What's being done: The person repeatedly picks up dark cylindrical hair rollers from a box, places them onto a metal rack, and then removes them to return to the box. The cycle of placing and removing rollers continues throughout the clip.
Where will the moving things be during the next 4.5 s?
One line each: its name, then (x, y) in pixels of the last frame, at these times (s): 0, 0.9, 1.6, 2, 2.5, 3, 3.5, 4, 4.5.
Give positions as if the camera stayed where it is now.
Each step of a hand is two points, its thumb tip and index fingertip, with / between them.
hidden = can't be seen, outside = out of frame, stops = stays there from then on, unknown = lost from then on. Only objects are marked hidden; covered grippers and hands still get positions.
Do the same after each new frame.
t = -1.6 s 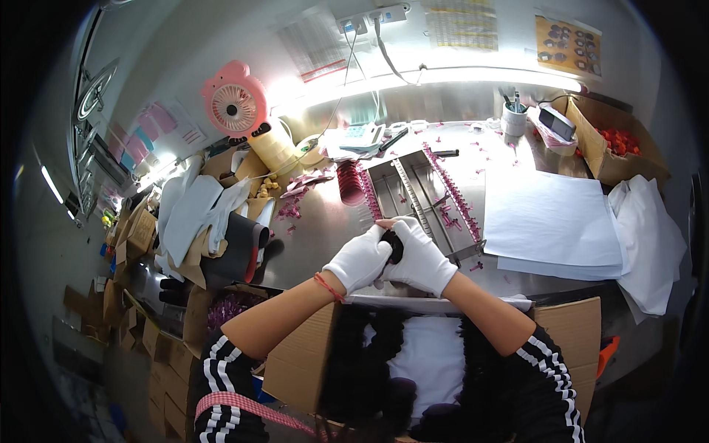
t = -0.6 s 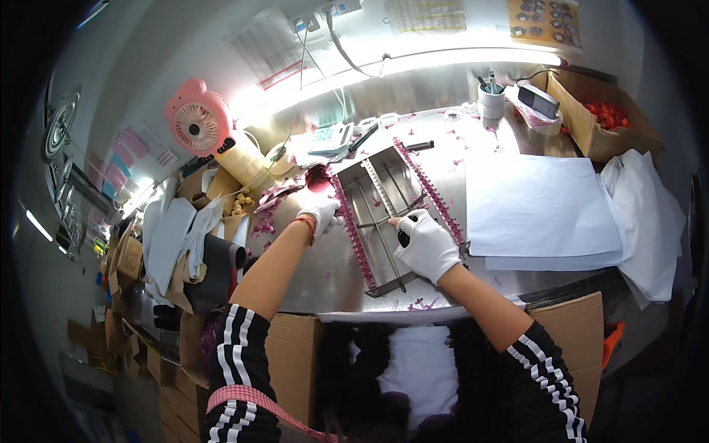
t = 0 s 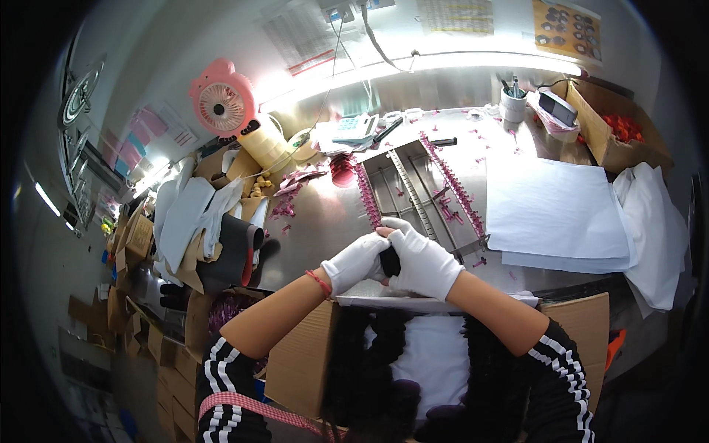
stack of dark tinted lenses: (390, 260) (425, 218) (348, 304) (364, 345) (368, 373) (349, 391) (291, 394) (258, 404) (269, 424)
left hand: (389, 248)/(396, 243) (360, 165)/(355, 160) (375, 314)/(374, 286) (377, 359)/(376, 326) (383, 391)/(383, 358) (364, 394)/(346, 383) (298, 388)/(286, 390) (267, 399)/(261, 398) (266, 423)/(276, 418)
right hand: (384, 278)/(382, 233) (416, 229)/(424, 205) (369, 350)/(344, 285) (355, 331)/(346, 316) (379, 368)/(363, 353) (349, 393)/(349, 378) (285, 392)/(287, 381) (250, 398)/(254, 391) (242, 394)/(243, 391)

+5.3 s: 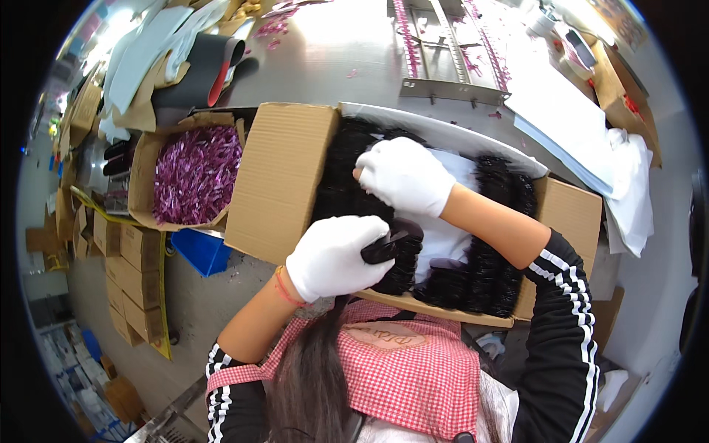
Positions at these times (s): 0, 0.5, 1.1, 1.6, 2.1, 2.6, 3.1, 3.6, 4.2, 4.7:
metal rack with toothed rails: (451, 47) (451, 47) (451, 47) (424, 7) outside (267, 11) (173, 80) (149, 165) (147, 171) (169, 158)
stack of dark tinted lenses: (384, 246) (432, 212) hidden hidden hidden hidden hidden hidden hidden hidden
thin metal wire: hidden hidden hidden hidden hidden hidden (347, 13) (282, 43) (226, 80) (634, 208)
left hand: (388, 258)/(382, 242) (415, 239)/(418, 208) (436, 226)/(425, 220) (443, 208)/(439, 179) (310, 40)/(204, 24) (278, 36)/(220, 44) (171, 103)/(141, 55) (148, 181)/(138, 135) (146, 192)/(136, 146) (143, 190)/(139, 139)
right hand: (376, 184)/(377, 171) (452, 205)/(443, 193) (453, 108)/(451, 86) (454, 43)/(463, 33) unknown

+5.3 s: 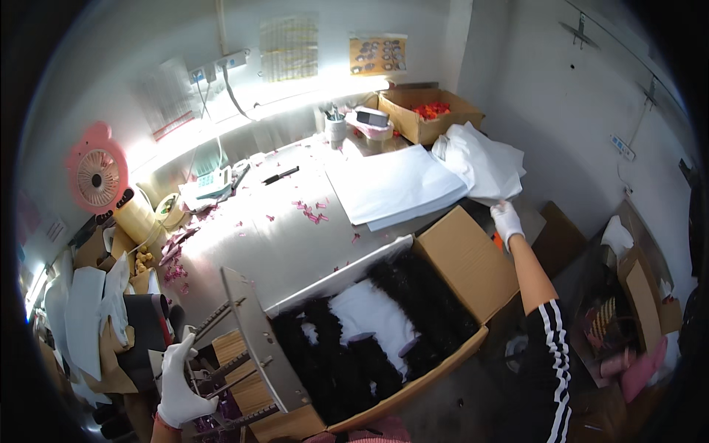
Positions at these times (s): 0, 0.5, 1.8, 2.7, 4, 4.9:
metal rack with toothed rails: (238, 360) (184, 370) outside hidden outside outside
thin metal wire: (479, 199) (141, 371) hidden hidden hidden hidden
left hand: (212, 400)/(187, 341) (177, 367)/(185, 300) (174, 388)/(174, 375) outside (330, 410)/(350, 409) (154, 234)/(197, 227)
right hand: (482, 205)/(493, 200) (198, 399)/(141, 317) (156, 83)/(162, 16) outside unknown

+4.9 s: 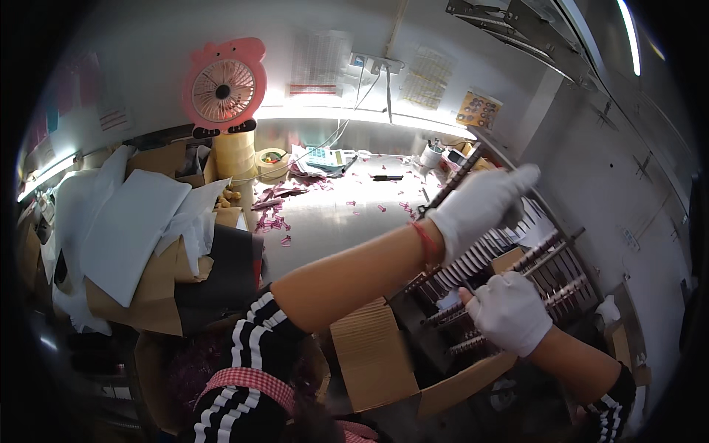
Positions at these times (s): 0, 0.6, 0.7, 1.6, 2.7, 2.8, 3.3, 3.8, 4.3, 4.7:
metal rack with rows of tinted lenses: (504, 260) (318, 218) (312, 220) (320, 216) stops
stack of dark tinted lenses: hidden hidden hidden hidden hidden hidden (376, 235) (348, 259) (351, 265) (348, 270)
left hand: (501, 184)/(493, 191) (308, 152)/(319, 163) (308, 155)/(319, 166) (386, 366)/(359, 365) (344, 330)/(341, 331) (351, 315)/(351, 306) (351, 280)/(346, 250) (354, 265)/(348, 249) (359, 265)/(353, 257) (354, 270)/(354, 259)
right hand: (453, 290)/(462, 295) (379, 154)/(356, 160) (379, 154)/(359, 156) (399, 188)/(408, 180) (460, 39)/(457, 29) (424, 136)/(421, 125) (375, 244)/(368, 224) (378, 248)/(370, 229) (370, 230)/(367, 210) (364, 231)/(356, 216)

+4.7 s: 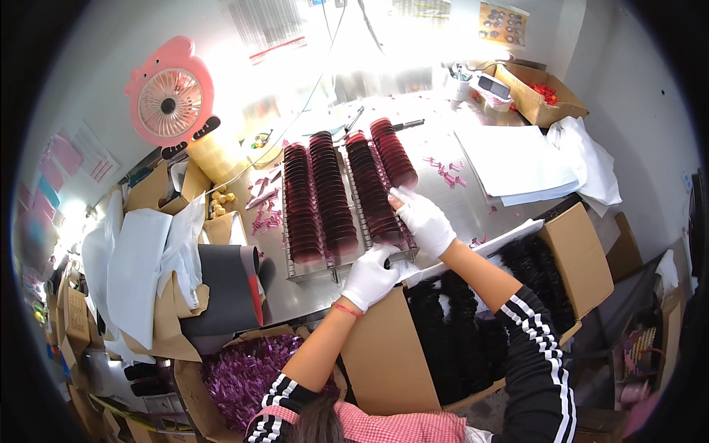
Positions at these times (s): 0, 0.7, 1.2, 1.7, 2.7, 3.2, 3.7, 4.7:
stack of dark tinted lenses: (388, 264) (393, 264) (386, 264) (380, 273) (375, 270) (382, 273) (388, 270) (396, 270)
left hand: (395, 263)/(395, 248) (399, 260)/(396, 249) (396, 267)/(400, 251) (377, 249)/(383, 245) (363, 245)/(375, 230) (394, 271)/(391, 259) (398, 268)/(395, 258) (402, 275)/(401, 257)
right hand: (406, 211)/(391, 193) (403, 189)/(400, 162) (397, 183)/(387, 167) (399, 221)/(393, 198) (385, 216)/(369, 187) (393, 157)/(403, 135) (397, 150)/(390, 139) (388, 149)/(383, 131)

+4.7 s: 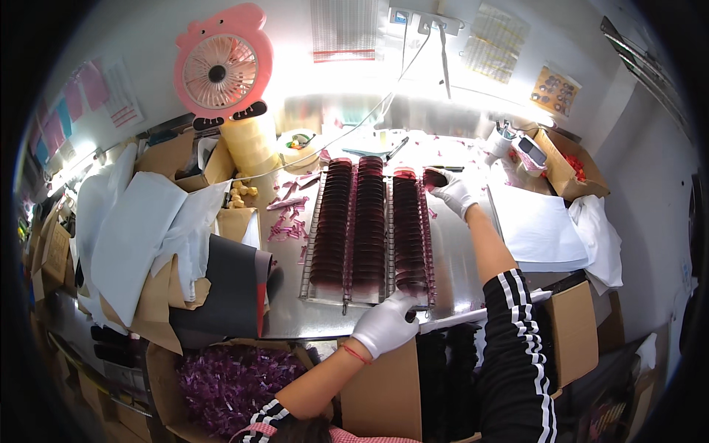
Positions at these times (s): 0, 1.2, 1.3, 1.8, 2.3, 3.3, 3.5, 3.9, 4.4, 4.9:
stack of dark tinted lenses: (410, 312) (465, 378) (487, 375) (505, 386) hidden hidden hidden hidden hidden hidden
stack of dark tinted lenses: hidden hidden hidden hidden (371, 271) (365, 334) (364, 305) (368, 305) (365, 317) (411, 304)
left hand: (415, 319)/(417, 301) (456, 380)/(467, 357) (468, 396)/(472, 368) (364, 367)/(375, 349) (314, 278)/(308, 265) (354, 319)/(349, 314) (360, 311)/(352, 301) (359, 315)/(361, 300) (337, 297)/(341, 279) (400, 311)/(396, 296)
right hand: (425, 189)/(424, 169) (459, 387)/(467, 361) (485, 384)/(488, 362) (499, 388)/(506, 378) (372, 291)/(393, 248) (380, 279)/(403, 242) (379, 253)/(403, 212) (376, 258)/(368, 224) (363, 281)/(356, 250) (377, 214)/(379, 183)

